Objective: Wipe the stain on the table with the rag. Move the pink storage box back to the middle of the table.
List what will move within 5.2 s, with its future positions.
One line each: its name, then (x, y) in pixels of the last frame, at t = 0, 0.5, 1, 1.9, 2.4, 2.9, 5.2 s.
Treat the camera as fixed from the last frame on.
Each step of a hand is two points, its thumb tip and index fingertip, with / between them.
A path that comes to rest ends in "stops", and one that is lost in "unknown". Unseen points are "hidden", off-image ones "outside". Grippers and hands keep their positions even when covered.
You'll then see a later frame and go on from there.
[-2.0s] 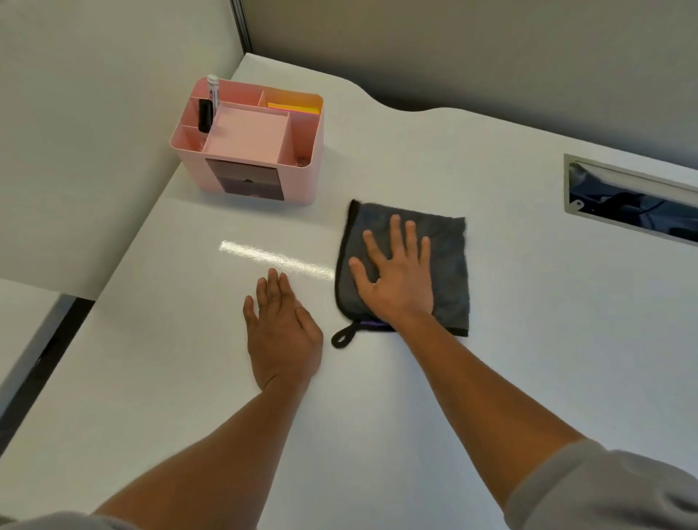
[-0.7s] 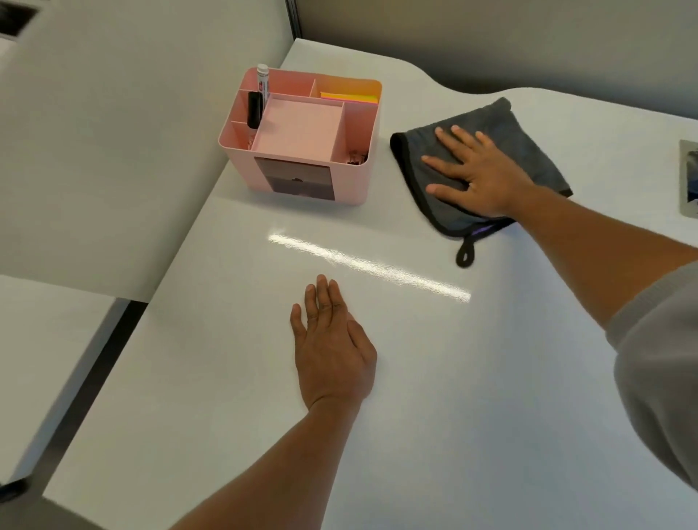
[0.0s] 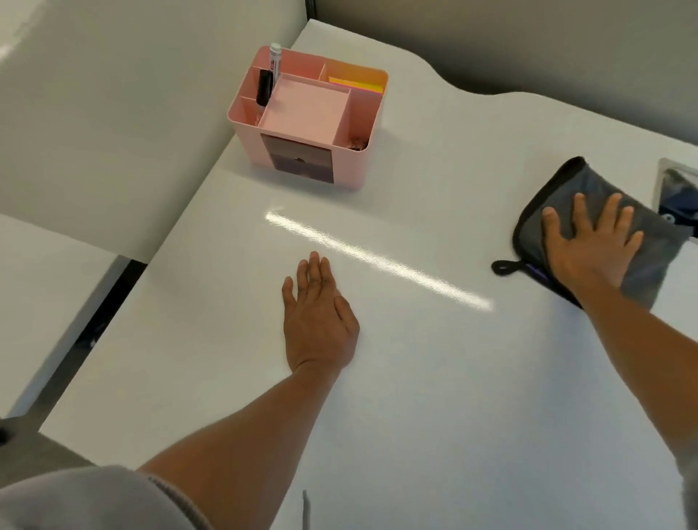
dark gray rag: (597, 237) (450, 364) (461, 432) (528, 335) (544, 317) stops
pink storage box: (310, 117) (310, 117) (310, 117) (310, 117) (310, 117) (308, 115) (631, 153)
left hand: (332, 296)/(317, 261) (332, 295)/(317, 263) (329, 294)/(316, 262) (315, 225)/(314, 215) (238, 117)/(212, 124) (239, 112)/(241, 112) (583, 129)/(573, 136)
right hand: (551, 213)/(582, 200) (392, 348)/(415, 310) (401, 411)/(422, 367) (474, 255)/(485, 261) (372, 140)/(378, 153) (360, 144)/(359, 154) outside

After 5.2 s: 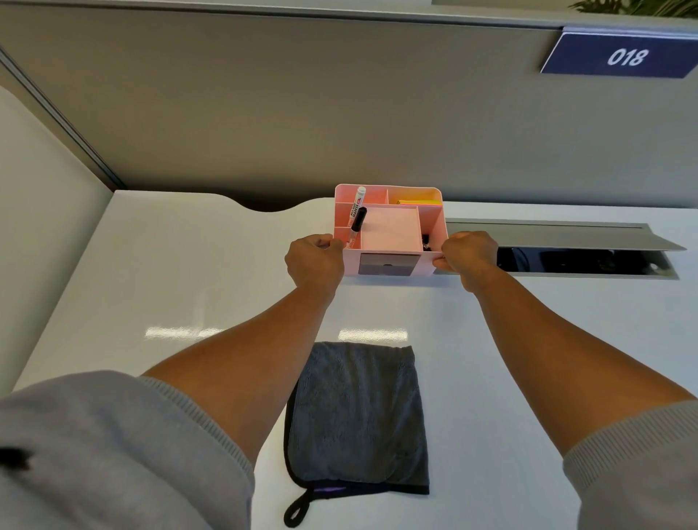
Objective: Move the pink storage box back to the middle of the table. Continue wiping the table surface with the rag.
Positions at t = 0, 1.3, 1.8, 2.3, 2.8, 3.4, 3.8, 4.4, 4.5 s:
dark gray rag: (358, 417) (332, 404) (178, 320) (171, 310) (250, 330) (167, 412) (27, 448) (133, 441) (143, 470)
left hand: (337, 233)/(336, 238) (234, 404)/(225, 373) (237, 398)/(222, 372) (228, 399)/(220, 368) (224, 406)/(222, 374) (95, 508)/(81, 476) (95, 510)/(90, 501) (91, 511)/(78, 480) (89, 513)/(77, 479)
right hand: (441, 249)/(442, 243) (312, 383)/(319, 352) (159, 329)/(155, 306) (156, 317)/(149, 301) (238, 319)/(242, 292) (149, 405)/(162, 365) (45, 476)/(22, 473) (127, 434)/(131, 400) (137, 460)/(141, 422)

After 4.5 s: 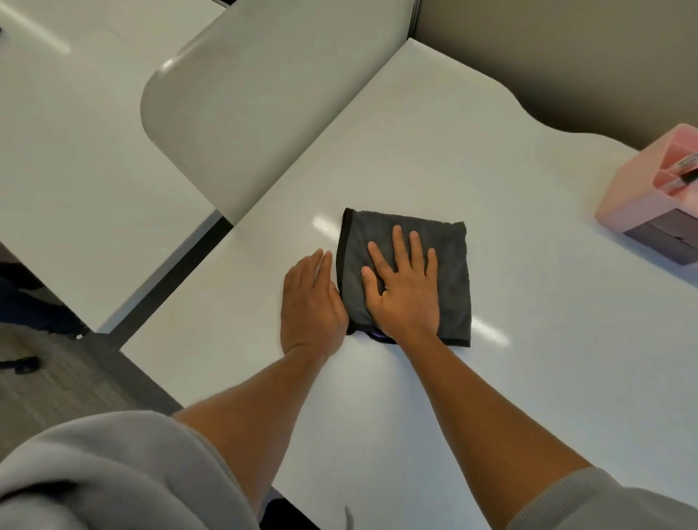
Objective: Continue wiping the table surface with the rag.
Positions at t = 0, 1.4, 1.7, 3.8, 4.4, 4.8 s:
dark gray rag: (405, 278) (650, 382) (612, 346) (428, 374) (548, 299) (582, 341)
left hand: (329, 284)/(324, 256) (507, 312)/(506, 281) (508, 315)/(506, 281) (461, 240)/(465, 219) (458, 243)/(465, 219) (469, 295)/(468, 267)
right hand: (370, 270)/(374, 245) (620, 347)/(636, 327) (570, 313)/(588, 289) (389, 391)/(377, 352) (510, 271)/(535, 252) (550, 315)/(564, 293)

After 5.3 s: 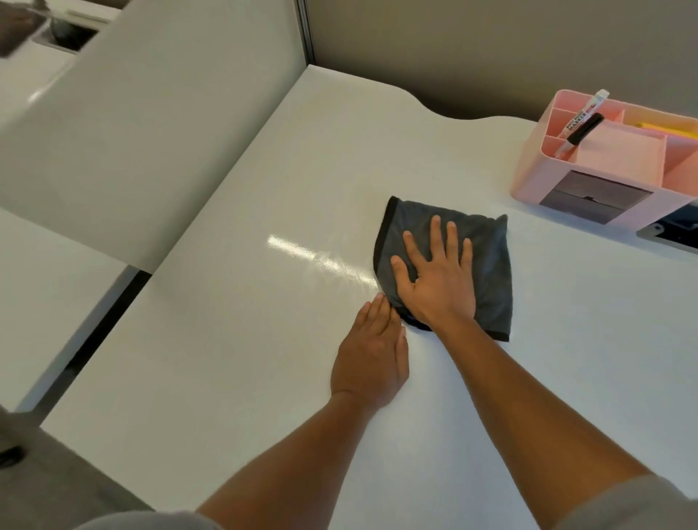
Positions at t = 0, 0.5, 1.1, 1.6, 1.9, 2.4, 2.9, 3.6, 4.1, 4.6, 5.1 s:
dark gray rag: (445, 269) (416, 242) (434, 301) (390, 349) (392, 297) (289, 327) (321, 279) (463, 306) (433, 377) (408, 363) (384, 350)
left hand: (400, 335)/(395, 307) (276, 313)/(265, 289) (270, 313)/(264, 288) (269, 313)/(263, 286) (217, 317)/(207, 294) (188, 325)/(181, 299) (190, 326)/(182, 300) (387, 278)/(384, 252) (383, 270)/(382, 247) (391, 271)/(383, 248) (381, 249)/(377, 263)
right hand: (398, 259)/(411, 231) (372, 231)/(389, 204) (393, 298)/(398, 269) (346, 353)/(351, 318) (347, 287)/(362, 258) (245, 346)/(245, 314) (274, 285)/(286, 252) (419, 293)/(431, 265) (383, 363)/(400, 328) unknown

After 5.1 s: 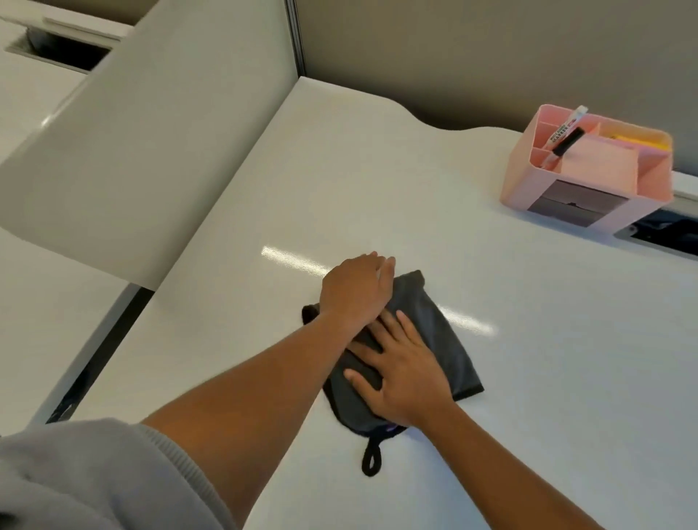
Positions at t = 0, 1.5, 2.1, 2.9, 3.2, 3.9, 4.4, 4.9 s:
dark gray rag: (393, 355) (541, 346) (551, 347) (471, 292) (352, 325) (460, 303) (498, 319) (443, 392)
left hand: (387, 259)/(381, 271) (421, 314)/(415, 289) (502, 327)/(485, 320) (460, 397)/(454, 364) (454, 411)/(445, 359) (456, 394)/(457, 364) (376, 309)/(381, 287) (378, 309)/(382, 287)
right hand: (340, 386)/(331, 354) (500, 332)/(510, 301) (582, 362)/(613, 345) (428, 284)/(429, 254) (321, 357)/(302, 332) (429, 294)/(425, 268) (466, 306)/(470, 278) (403, 380)/(414, 347)

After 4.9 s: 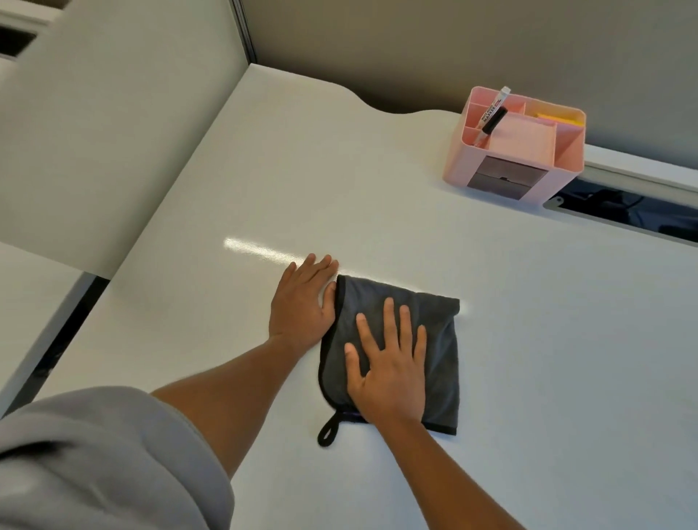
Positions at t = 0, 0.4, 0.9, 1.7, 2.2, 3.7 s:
dark gray rag: (390, 354) (465, 317) (328, 318) (405, 311) (399, 304) (616, 285)
left hand: (329, 283)/(333, 263) (325, 285)/(330, 264) (248, 300)/(257, 272) (358, 289)/(358, 265) (350, 288)/(336, 274) (584, 235)/(557, 226)
right hand: (354, 346)/(364, 316) (431, 294)/(453, 274) (285, 324)/(291, 291) (360, 308)/(376, 269) (429, 292)/(449, 275) (688, 277)/(676, 275)

